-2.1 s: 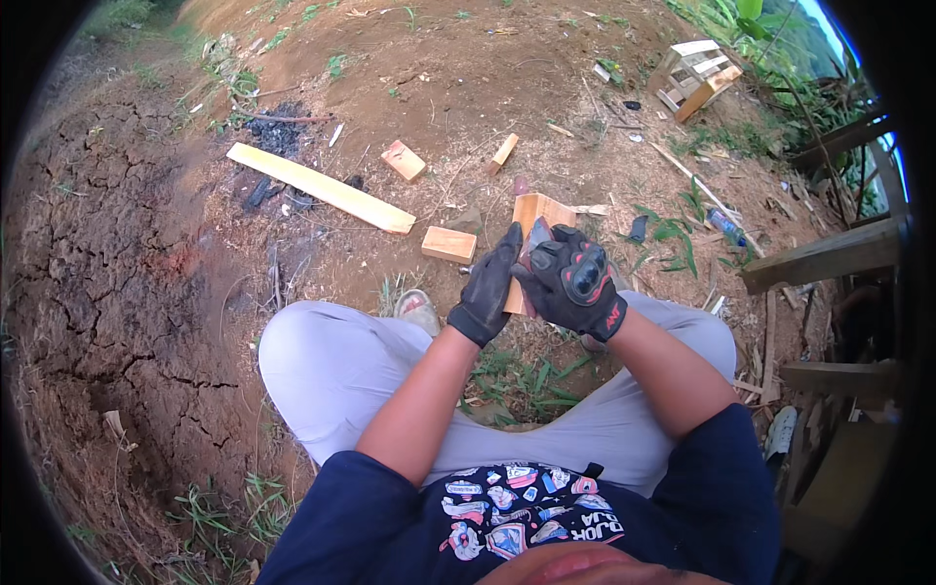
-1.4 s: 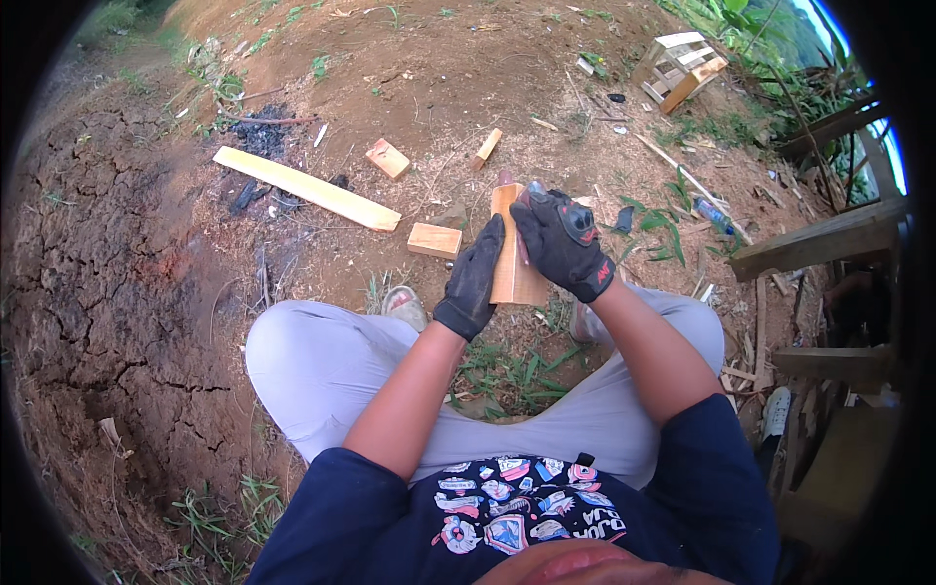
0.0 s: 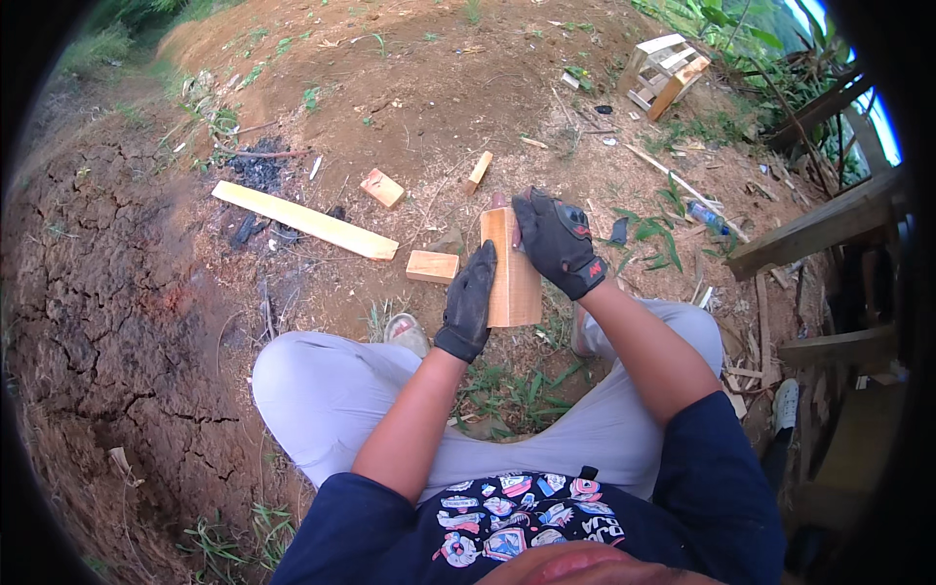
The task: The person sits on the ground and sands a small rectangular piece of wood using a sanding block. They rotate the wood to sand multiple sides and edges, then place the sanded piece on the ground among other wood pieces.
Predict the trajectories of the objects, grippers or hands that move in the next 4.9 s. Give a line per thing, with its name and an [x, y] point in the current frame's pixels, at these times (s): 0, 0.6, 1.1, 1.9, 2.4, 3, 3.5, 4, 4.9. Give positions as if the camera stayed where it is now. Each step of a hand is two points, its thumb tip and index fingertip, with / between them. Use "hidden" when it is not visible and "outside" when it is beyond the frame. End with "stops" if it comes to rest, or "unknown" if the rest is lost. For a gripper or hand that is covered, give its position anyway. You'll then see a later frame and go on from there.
light wooden block: [510, 271] [493, 263] [490, 256] [490, 238] [495, 239] [497, 243] [485, 241] [483, 240] [467, 230]
sanding block with reddish sandpaper: [521, 222] [512, 230] [520, 216] [593, 194] [579, 201] [517, 256] [501, 256] [505, 249] [478, 259]
left hand: [484, 253]/[495, 246] [458, 238]/[490, 232] [453, 233]/[486, 230] [454, 225]/[474, 218] [463, 225]/[483, 220] [468, 231]/[485, 225] [454, 229]/[486, 228] [451, 229]/[485, 228] [429, 229]/[470, 218]
right hand: [516, 216]/[516, 216] [499, 240]/[508, 239] [505, 225]/[512, 232] [565, 220]/[557, 202] [559, 230]/[549, 206] [509, 245]/[511, 229] [496, 267]/[502, 266] [498, 258]/[500, 253] [472, 273]/[479, 274]

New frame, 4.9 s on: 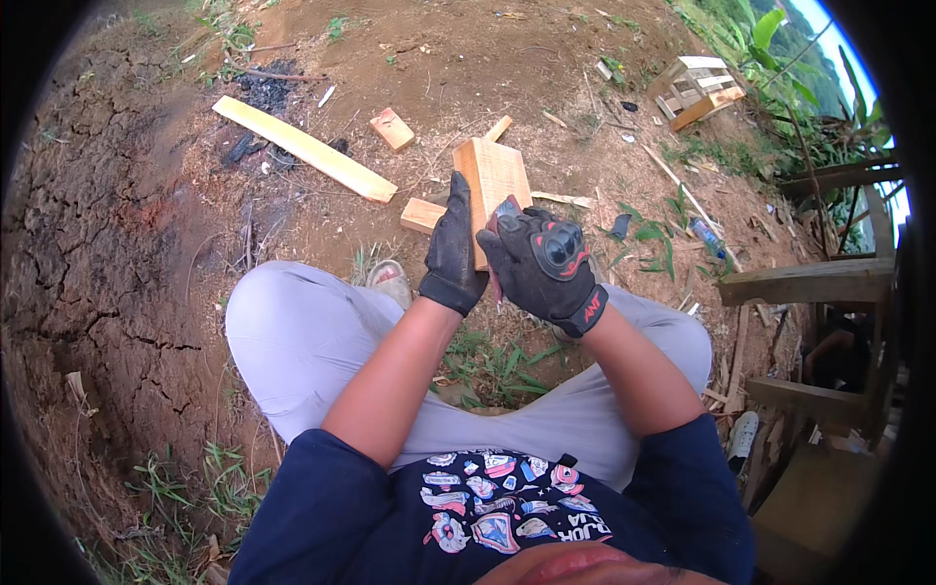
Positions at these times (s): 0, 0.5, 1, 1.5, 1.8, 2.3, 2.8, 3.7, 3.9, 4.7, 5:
light wooden block: [491, 187] [479, 194] [515, 211] [508, 188] [518, 188] [529, 224] [530, 187] [501, 194] [533, 239] [485, 196] [482, 206]
sanding block with reddish sandpaper: [502, 219] [527, 214] [543, 189] [528, 205] [528, 208] [558, 218] [547, 193] [526, 215] [560, 198] [513, 227] [523, 207]
left hand: [452, 177]/[495, 176] [437, 171]/[481, 161] [473, 187]/[504, 188] [476, 195]/[507, 196] [486, 204]/[512, 204] [498, 202]/[514, 203] [504, 189]/[520, 193] [479, 190]/[502, 196] [502, 213]/[516, 214] [457, 186]/[498, 186] [453, 185]/[489, 182]
right hand: [493, 232]/[498, 235] [512, 228]/[513, 232] [535, 179]/[538, 180] [512, 224]/[512, 213] [516, 227]/[517, 222] [559, 199]/[559, 207] [529, 225]/[529, 213] [512, 232]/[516, 233] [551, 189]/[550, 171] [508, 228]/[509, 213] [513, 231]/[513, 214]

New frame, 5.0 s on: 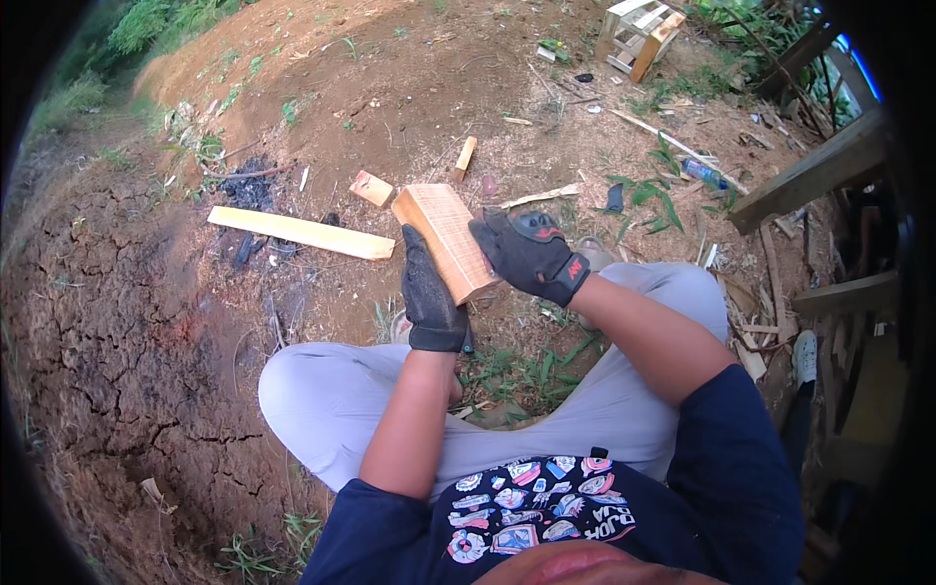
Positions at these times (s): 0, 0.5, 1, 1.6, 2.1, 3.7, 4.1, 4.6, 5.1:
light wooden block: [446, 240] [500, 288] [451, 238] [581, 306] [570, 292] [455, 265] stops
sanding block with reddish sandpaper: [484, 227] [467, 224] [496, 235] [633, 142] [627, 151] [609, 137] [626, 172] [629, 195] [652, 211]
left hand: [411, 233]/[447, 215] [452, 247]/[475, 229] [413, 229]/[450, 207] [574, 288]/[572, 286] [572, 292]/[558, 288] [455, 253]/[444, 270] [482, 225]/[468, 237] [465, 191]/[457, 192] [484, 183]/[472, 169]
right hand: [482, 252]/[479, 236] [468, 246]/[456, 216] [486, 241]/[490, 233] [631, 102]/[635, 135] [628, 109]/[628, 139] [628, 107]/[603, 129] [629, 133]/[625, 168] [634, 183]/[622, 165] [664, 212]/[647, 189]

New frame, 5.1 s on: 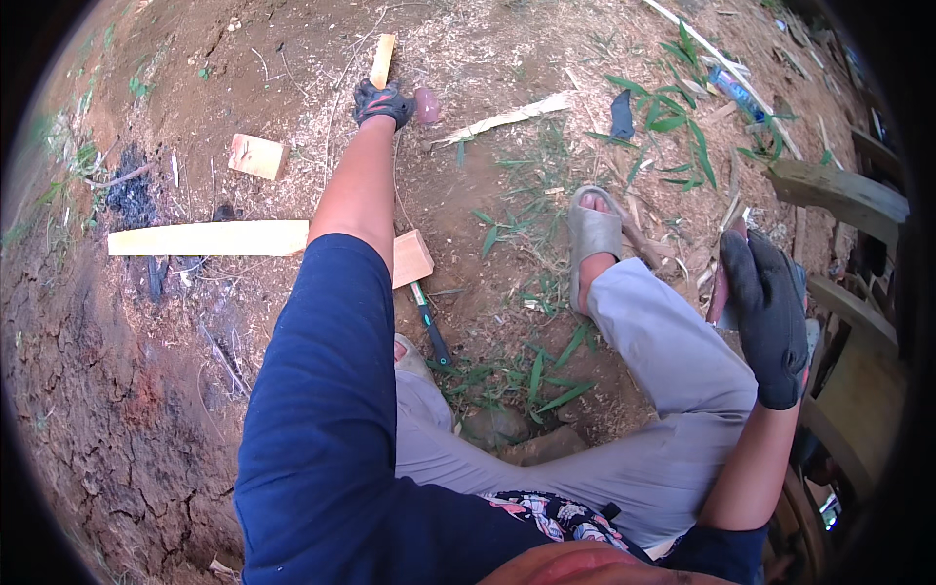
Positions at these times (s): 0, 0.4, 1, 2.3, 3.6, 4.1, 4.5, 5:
wooden block with dark end: [382, 63] [371, 63] [459, 125] [480, 580] outside outside outside [452, 572]
sanding block with reddish sandpaper: [725, 281] [723, 272] [639, 367] [585, 547] outside [486, 581] outside [486, 557]
left hand: [415, 100]/[392, 81] [386, 93]/[376, 84] [417, 113]/[433, 118] [449, 523]/[407, 520] outside/[487, 549] outside/[507, 555] [513, 578]/[495, 550] [506, 545]/[478, 505]
right hand: [741, 286]/[730, 238] [733, 282]/[721, 237] [656, 354]/[634, 355] [581, 584]/[503, 563] outside [492, 567]/[457, 583] outside/[471, 583] [472, 545]/[455, 548]

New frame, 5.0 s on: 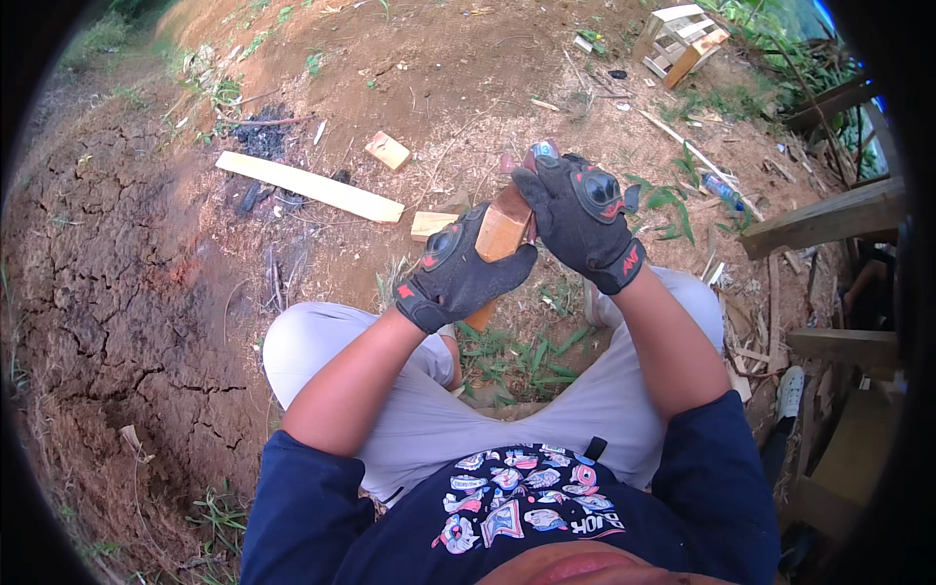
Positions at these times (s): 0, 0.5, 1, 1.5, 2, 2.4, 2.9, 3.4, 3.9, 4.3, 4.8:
sanding block with reddish sandpaper: [538, 161] [547, 155] [547, 162] [543, 158] [548, 162] [539, 166] [539, 163] [549, 159] [540, 160] [577, 149] [560, 159]
left hand: [535, 255]/[520, 230] [536, 260]/[530, 227] [537, 263]/[524, 232] [535, 263]/[528, 225] [540, 266]/[532, 230] [541, 263]/[532, 231] [536, 263]/[523, 243] [537, 264]/[522, 243] [538, 266]/[518, 245] [543, 265]/[521, 231] [503, 230]/[494, 197]
right hand: [521, 207]/[518, 181] [533, 190]/[527, 165] [534, 200]/[527, 173] [532, 192]/[520, 161] [533, 198]/[523, 175] [522, 208]/[514, 184] [525, 200]/[513, 173] [534, 194]/[523, 171] [526, 198]/[519, 171] [572, 145]/[573, 138] [553, 147]/[559, 162]

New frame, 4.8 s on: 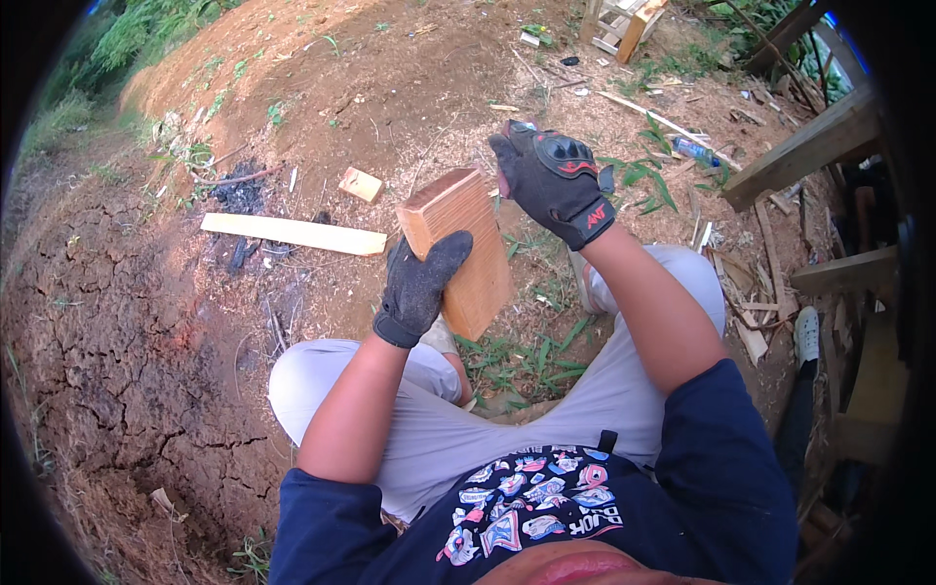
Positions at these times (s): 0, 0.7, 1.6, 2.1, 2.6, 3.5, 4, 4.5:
wooden block with dark end: [462, 252] [470, 240] [423, 236] [428, 236] [423, 237] [435, 239] [443, 251] [437, 249]
sanding block with reddish sandpaper: [507, 158] [500, 200] [476, 159] [457, 163] [464, 141] [460, 168] stops
left hand: [462, 240]/[453, 210] [417, 195]/[459, 203] [383, 206]/[366, 172] [389, 203]/[372, 168] [380, 204]/[364, 170] [394, 207]/[376, 171] [407, 211]/[391, 170] [400, 204]/[382, 167]
right hand: [497, 149]/[508, 161] [495, 204]/[490, 173] [459, 152]/[476, 166] [439, 185]/[455, 185] [439, 163]/[457, 177] [447, 201]/[452, 189] [454, 210]/[448, 192] [449, 209]/[443, 193]

